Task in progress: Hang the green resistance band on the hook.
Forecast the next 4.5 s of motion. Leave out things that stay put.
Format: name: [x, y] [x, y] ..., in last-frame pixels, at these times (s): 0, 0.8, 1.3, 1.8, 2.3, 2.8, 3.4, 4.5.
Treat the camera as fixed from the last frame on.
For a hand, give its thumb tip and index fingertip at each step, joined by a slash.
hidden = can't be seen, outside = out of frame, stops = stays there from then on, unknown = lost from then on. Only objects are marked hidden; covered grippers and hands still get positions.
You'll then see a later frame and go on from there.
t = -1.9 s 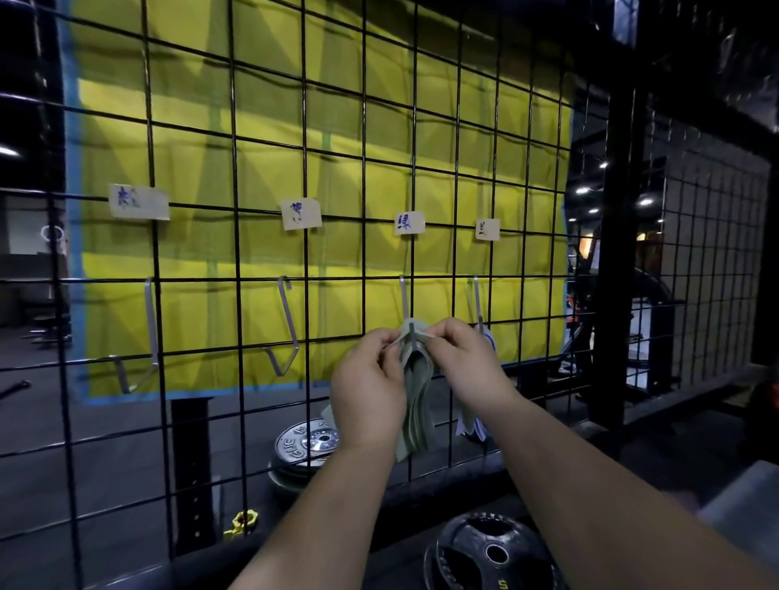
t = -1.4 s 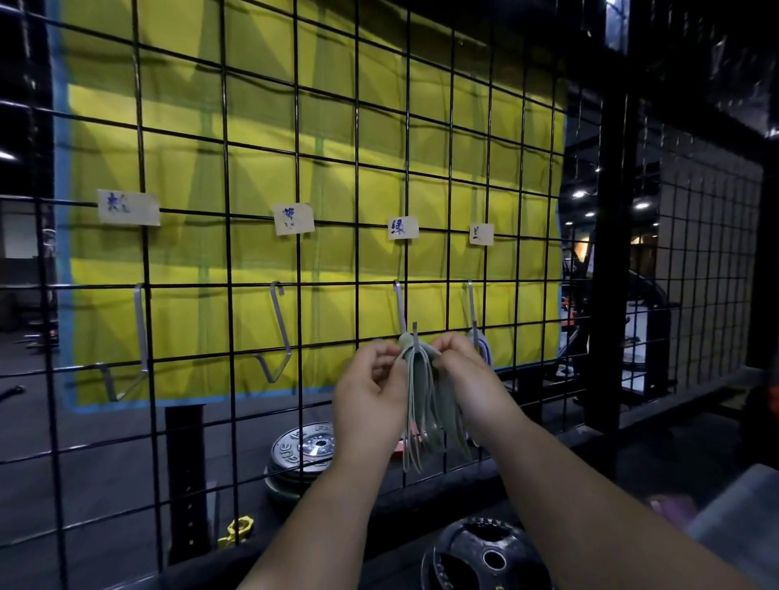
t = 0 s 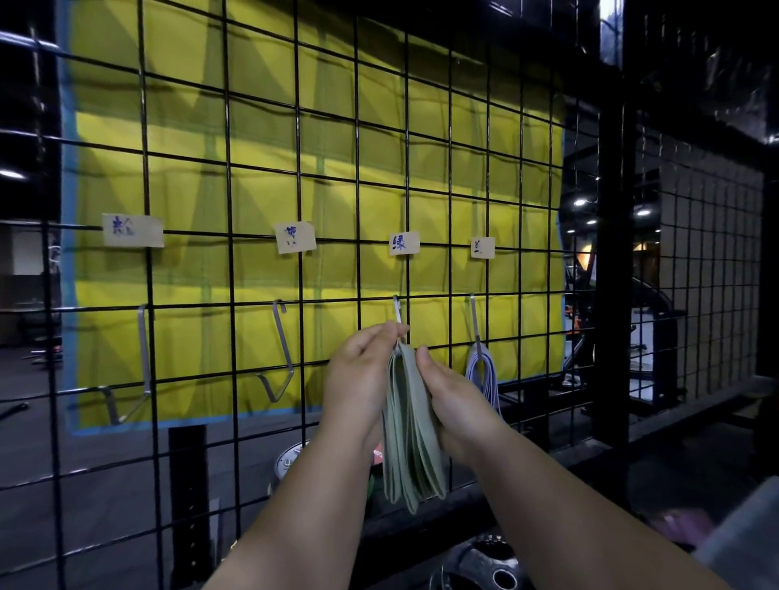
green resistance band bundle: [411, 426] [411, 428] [426, 430] [413, 389] [418, 401] [426, 407] [425, 412] [426, 420]
left hand: [394, 320]/[410, 330] [394, 321]/[411, 342] [399, 321]/[419, 350] [439, 385]/[402, 369] [443, 414]/[428, 425] [447, 448]/[441, 452] [438, 457]/[428, 469] [436, 472]/[441, 494]
right hand: [415, 345]/[385, 360] [415, 350]/[387, 359] [429, 355]/[403, 365] [430, 393]/[400, 401] [434, 417]/[407, 427] [447, 439]/[431, 449] [448, 452]/[427, 461] [452, 462]/[425, 477]

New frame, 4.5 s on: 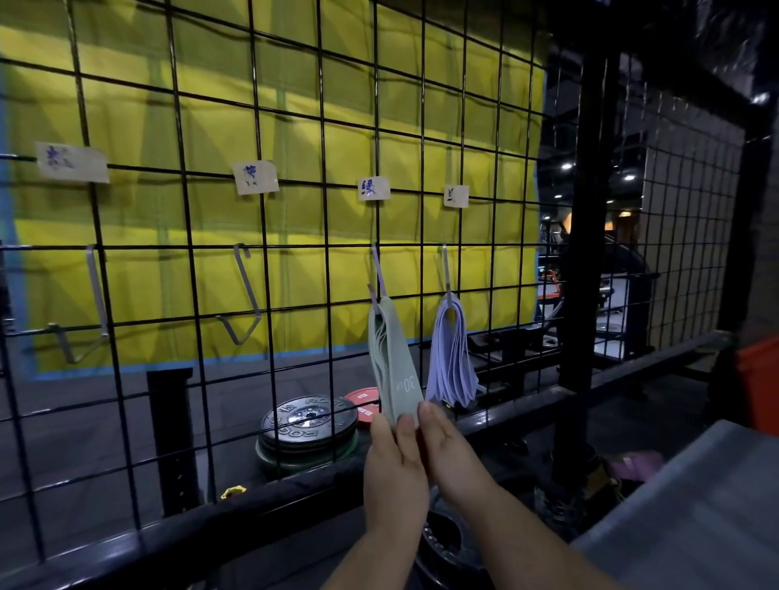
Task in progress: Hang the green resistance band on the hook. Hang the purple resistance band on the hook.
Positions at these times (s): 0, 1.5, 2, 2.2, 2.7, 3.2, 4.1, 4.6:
green resistance band bundle: [396, 365] hidden hidden hidden hidden hidden [371, 364] [371, 364]
purple resistance band: hidden outside outside outside outside outside [675, 589] [484, 465]
left hand: [403, 411]/[408, 431] outside outside outside outside outside [647, 571]/[645, 523] [481, 476]/[487, 392]
right hand: [419, 403]/[394, 417] outside outside outside outside outside [642, 515]/[658, 533] [482, 419]/[495, 433]

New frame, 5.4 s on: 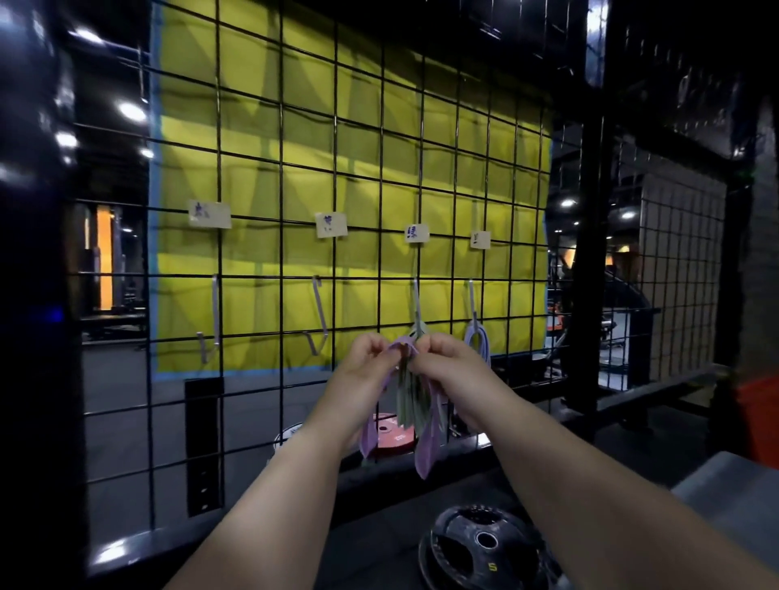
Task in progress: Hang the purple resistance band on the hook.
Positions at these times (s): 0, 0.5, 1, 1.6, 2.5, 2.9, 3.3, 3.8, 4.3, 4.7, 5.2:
purple resistance band: [414, 395] [326, 326] [326, 334] [353, 398] [356, 386] [349, 389] [340, 411] [337, 382] [353, 396] stops
left hand: [397, 348]/[396, 354] [294, 333]/[298, 322] [302, 344]/[310, 337] [344, 368]/[349, 363] [324, 322]/[340, 335] [315, 321]/[330, 336] [350, 336]/[325, 321] [344, 386]/[350, 411] [336, 393]/[345, 396] [323, 321]/[341, 327] [305, 309]/[324, 327]
right hand: [406, 363]/[417, 362] [337, 334]/[330, 321] [330, 333]/[327, 327] [348, 356]/[347, 357] [349, 358]/[335, 370] [345, 357]/[329, 370] [345, 378]/[321, 387] [351, 418]/[327, 426] [372, 424]/[352, 435] [369, 421]/[350, 434] [367, 420]/[354, 446]

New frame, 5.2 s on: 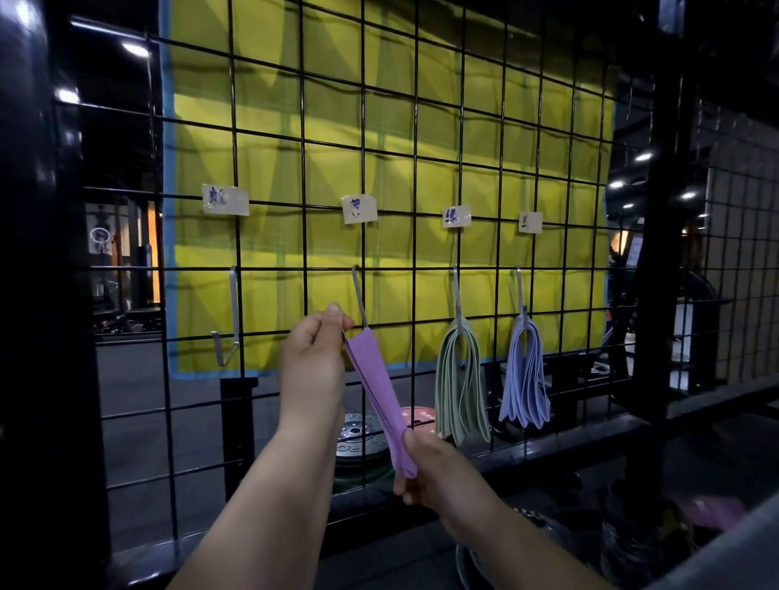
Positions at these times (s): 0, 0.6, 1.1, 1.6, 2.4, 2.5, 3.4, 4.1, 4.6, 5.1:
left hand: [331, 304]/[352, 325] [399, 422]/[403, 442] [399, 445]/[407, 447] [439, 466]/[448, 497] outside outside outside outside outside [765, 589]/outside
right hand: [401, 429]/[387, 456] [401, 424]/[381, 452] [404, 436]/[391, 466] [462, 449]/[461, 497] outside outside outside outside outside outside/[753, 550]

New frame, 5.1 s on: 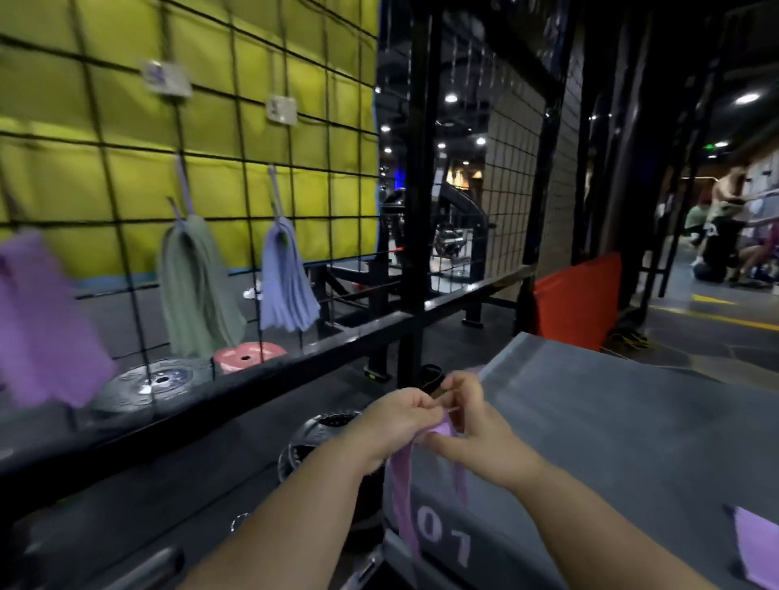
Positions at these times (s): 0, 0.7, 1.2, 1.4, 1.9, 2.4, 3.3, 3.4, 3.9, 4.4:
purple resistance band: [43, 322] [43, 322] [43, 322] [43, 322] [43, 322] [43, 322] outside outside outside outside
purple resistance band: [420, 453] [231, 404] outside outside outside outside outside outside outside outside
left hand: [443, 412]/[439, 419] [277, 373]/[263, 367] [11, 307]/outside outside outside outside outside outside outside outside
right hand: [418, 438]/[438, 388] [272, 359]/[316, 362] [85, 302]/[52, 299] outside [32, 232]/[14, 227] [63, 282]/[51, 277] [7, 232]/outside [7, 232]/outside outside [13, 235]/outside

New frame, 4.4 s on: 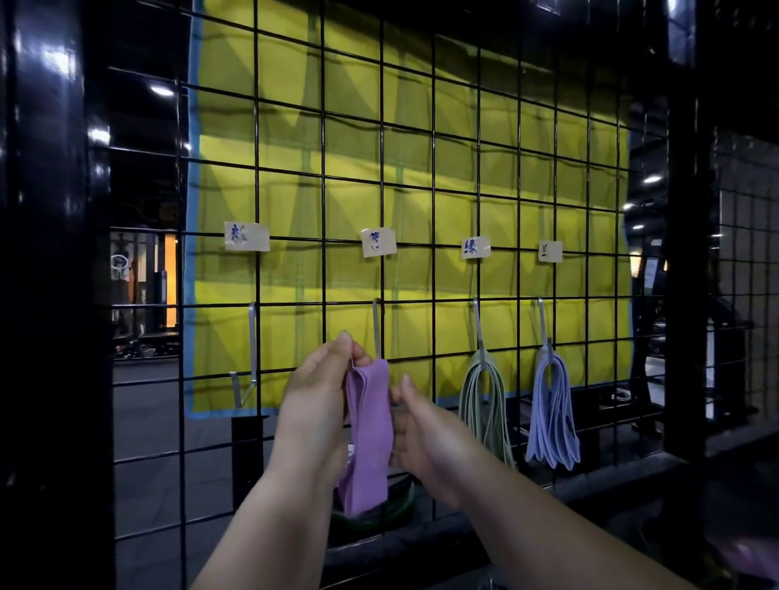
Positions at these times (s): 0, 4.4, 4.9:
left hand: [347, 330]/[364, 357] outside unknown

